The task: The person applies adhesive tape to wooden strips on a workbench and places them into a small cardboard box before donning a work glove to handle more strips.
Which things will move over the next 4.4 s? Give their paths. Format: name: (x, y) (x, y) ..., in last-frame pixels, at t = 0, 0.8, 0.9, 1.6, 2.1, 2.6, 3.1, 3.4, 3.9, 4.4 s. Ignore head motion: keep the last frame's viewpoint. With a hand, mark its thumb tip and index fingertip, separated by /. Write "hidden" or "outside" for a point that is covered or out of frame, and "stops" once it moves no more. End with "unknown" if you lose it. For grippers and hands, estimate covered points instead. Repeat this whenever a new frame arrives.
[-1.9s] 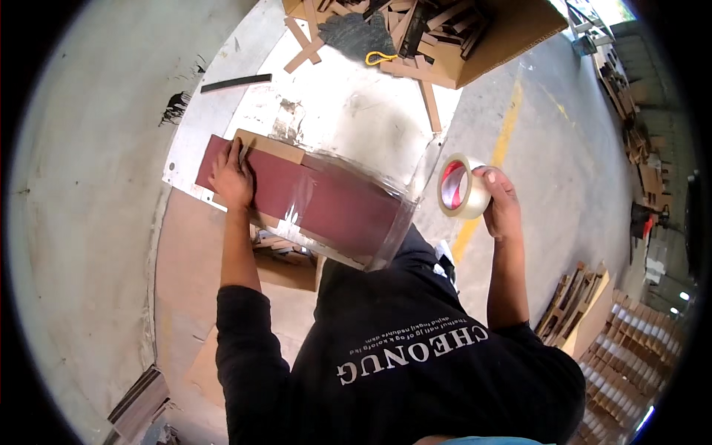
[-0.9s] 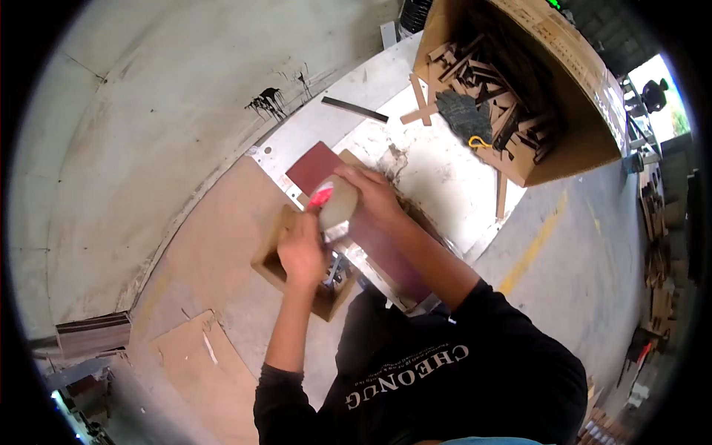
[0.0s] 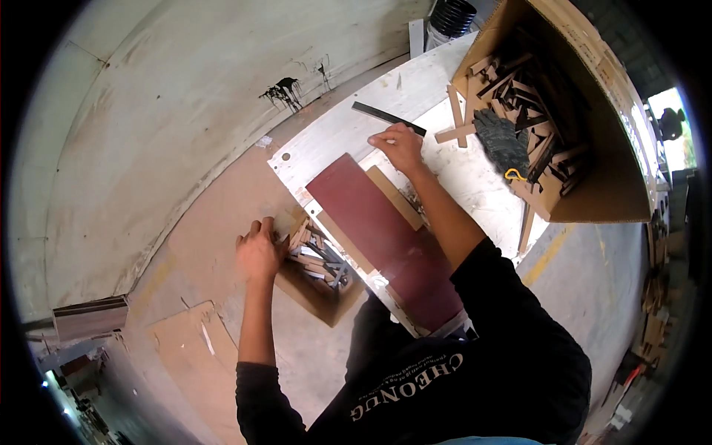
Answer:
roll of clear packing tape: (275, 231) (289, 223) (292, 222) (295, 220) (314, 236) (296, 239) (312, 233) (316, 231) (332, 269) (329, 320)
small metal cutting blade: hidden hidden hidden hidden hidden hidden hidden hidden (300, 185) (264, 244)
left hand: (284, 239)/(270, 224) (292, 234)/(282, 215) (294, 232)/(285, 214) (292, 237)/(280, 218) (316, 245)/(297, 230) (301, 248)/(284, 240) (293, 248)/(294, 230) (299, 225)/(302, 210) (297, 191)/(290, 193) (276, 246)/(276, 243)
right hand: (372, 141)/(374, 138) (378, 136)/(398, 116) (381, 136)/(402, 115) (333, 186)/(343, 172) (337, 183)/(350, 167) (299, 234)/(313, 219) (312, 217)/(309, 212) (313, 217)/(312, 213) (322, 274)/(324, 265) (320, 308)/(317, 310)

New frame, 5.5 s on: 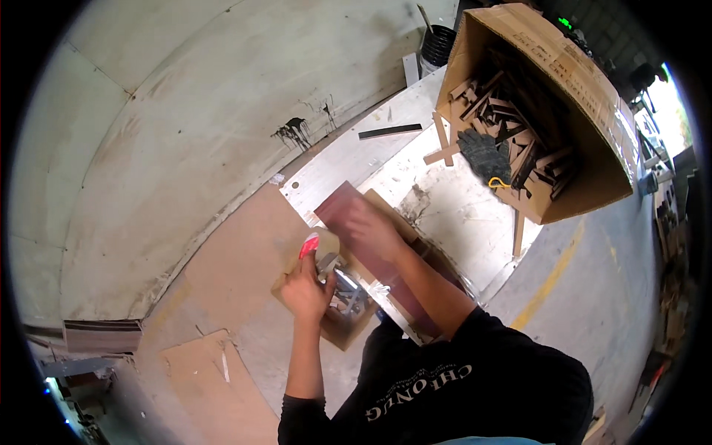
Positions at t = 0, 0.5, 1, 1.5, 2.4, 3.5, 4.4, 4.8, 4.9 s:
roll of clear packing tape: (319, 247) (315, 264) (336, 270) (354, 273) (359, 270) (358, 266) stops
left hand: (330, 275)/(313, 250) (322, 295)/(314, 279) (339, 301)/(326, 285) (348, 302)/(339, 288) (359, 298)/(350, 282) (358, 301)/(348, 284) (362, 299)/(351, 280) (359, 298)/(348, 277) (353, 295)/(336, 272)
right hand: (361, 208)/(349, 207) (333, 260)/(328, 234) (352, 294)/(354, 240) (364, 305)/(363, 263) (370, 304)/(366, 282) (368, 302)/(364, 284) (370, 301)/(368, 282) (368, 300)/(366, 281) (368, 296)/(369, 270)

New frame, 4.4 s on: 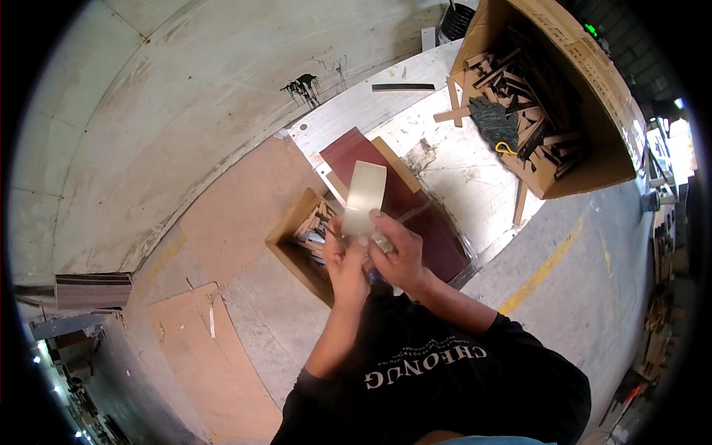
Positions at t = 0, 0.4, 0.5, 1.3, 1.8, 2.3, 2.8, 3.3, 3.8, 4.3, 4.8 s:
roll of clear packing tape: (364, 199) (362, 200) (363, 196) (370, 207) (359, 204) (364, 218) (346, 217) (290, 195) (298, 193) (304, 193) (310, 189)
small metal cutting blade: (335, 236) (329, 234) (331, 236) (363, 235) hidden hidden hidden hidden hidden hidden hidden
left hand: (362, 235)/(352, 214) (358, 236)/(349, 212) (352, 232)/(337, 205) (353, 240)/(346, 226) (351, 240)/(351, 239) (380, 244)/(364, 222) (343, 234)/(328, 217) (288, 209)/(280, 199) (293, 210)/(284, 198) (306, 210)/(295, 195) (312, 202)/(302, 189)
right hand: (368, 239)/(370, 216) (367, 239)/(368, 216) (367, 235)/(372, 205) (369, 240)/(365, 198) (367, 235)/(355, 218) (373, 206)/(369, 206) (399, 145)/(395, 143) (397, 109)/(399, 112) (404, 110)/(422, 98) (365, 135)/(380, 99) (338, 212)/(326, 181)

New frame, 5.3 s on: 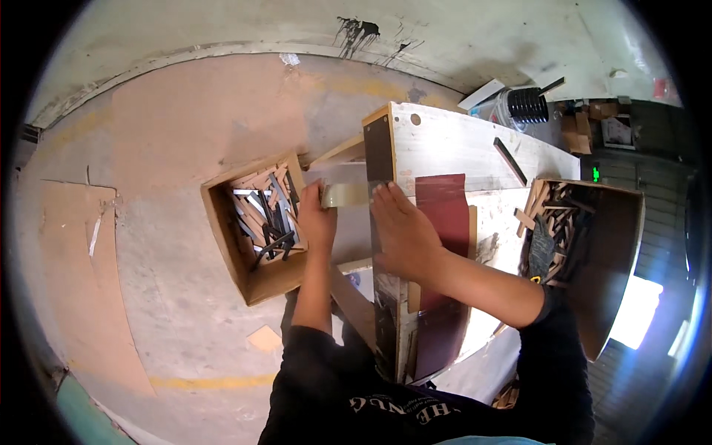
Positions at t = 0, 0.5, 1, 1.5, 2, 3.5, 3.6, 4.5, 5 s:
small metal cutting blade: hidden (289, 221) (253, 336) (262, 332) (335, 373) (254, 352) (257, 351) (357, 278) (361, 281)
left hand: (327, 198)/(322, 179) (311, 238)/(291, 222) (270, 342)/(270, 326) (283, 335)/(282, 315) (344, 370)/(342, 354) (271, 364)/(273, 353) (275, 362)/(277, 352) (398, 293)/(353, 261) (401, 295)/(367, 264)
right hand: (383, 255)/(378, 204) (369, 248)/(369, 190) (350, 251)/(356, 201) unknown

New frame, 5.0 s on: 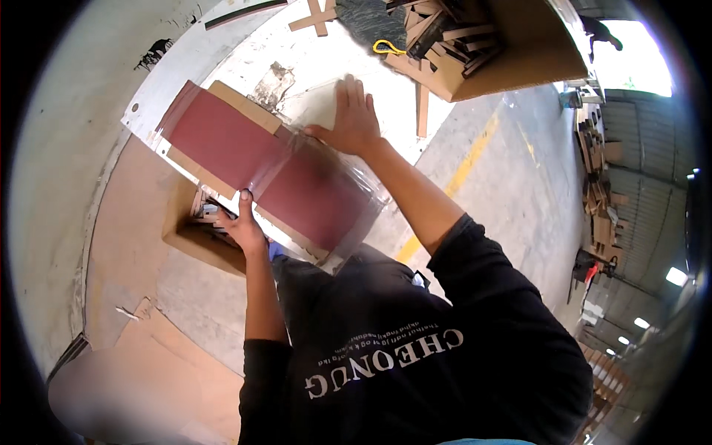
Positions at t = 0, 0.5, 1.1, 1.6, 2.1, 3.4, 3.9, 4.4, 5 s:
small metal cutting blade: (220, 208) (281, 246) (287, 250) (273, 242) (268, 279) (346, 76) (356, 83) stops
light brown wooden strip: (419, 77) (419, 77) (419, 77) (419, 77) (419, 77) (403, 77) (303, 191) (297, 207) (293, 155)
left hand: (246, 191)/(227, 191) (308, 239)/(284, 227) (317, 242)/(286, 234) (304, 232)/(274, 225) (256, 276)/(266, 258) (351, 126)/(333, 94) (295, 222)/(291, 212) (296, 231)/(282, 207) (285, 195)/(275, 166)
right hand: (309, 130)/(343, 81) (349, 223)/(376, 155) (350, 202)/(371, 153) (346, 236)/(353, 235) (342, 249)/(338, 246) (404, 102)/(403, 94) (336, 160)/(331, 136) (333, 189)/(332, 157) (331, 191)/(329, 159)

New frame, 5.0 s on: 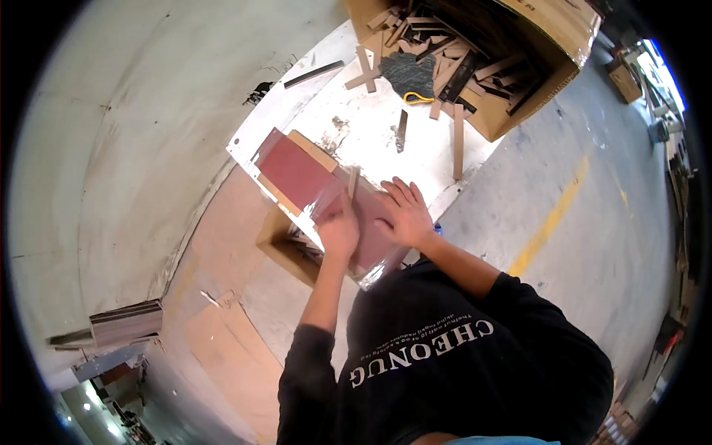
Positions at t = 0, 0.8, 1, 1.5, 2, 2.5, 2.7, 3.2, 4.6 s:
light brown wooden strip: (352, 189) (354, 228) (353, 240) (352, 225) (346, 209) (311, 281) hidden hidden hidden
left hand: (347, 221)/(340, 197) (354, 257)/(344, 236) (352, 260)/(345, 240) (352, 245)/(347, 225) (353, 227)/(347, 206) (329, 297)/(315, 284) (306, 253)/(298, 248) (276, 165)/(285, 162) (287, 144)/(269, 136)
right hand: (381, 221)/(380, 194) (384, 221)/(383, 194) (382, 222)/(382, 195) (384, 219)/(383, 193) (386, 216)/(383, 190) (400, 206)/(393, 183) (403, 203)/(396, 180) (406, 211)/(401, 186) (392, 219)/(391, 196)

